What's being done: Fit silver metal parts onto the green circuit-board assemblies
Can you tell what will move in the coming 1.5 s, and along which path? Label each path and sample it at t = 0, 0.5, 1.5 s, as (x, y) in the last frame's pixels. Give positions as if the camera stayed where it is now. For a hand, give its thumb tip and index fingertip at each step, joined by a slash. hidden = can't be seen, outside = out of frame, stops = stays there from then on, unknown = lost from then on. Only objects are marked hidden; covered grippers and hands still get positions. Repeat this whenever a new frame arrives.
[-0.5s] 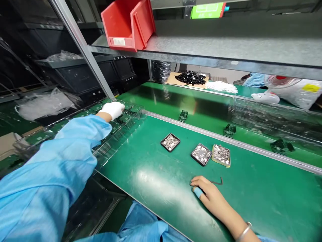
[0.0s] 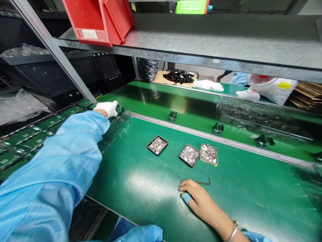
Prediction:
green circuit board: (119, 110) (178, 178) (169, 186)
left hand: (122, 112)/(116, 107) (176, 183)/(178, 180) (157, 141)/(157, 143)
right hand: (185, 195)/(178, 195) (184, 197)/(191, 168) (180, 184)/(180, 168)

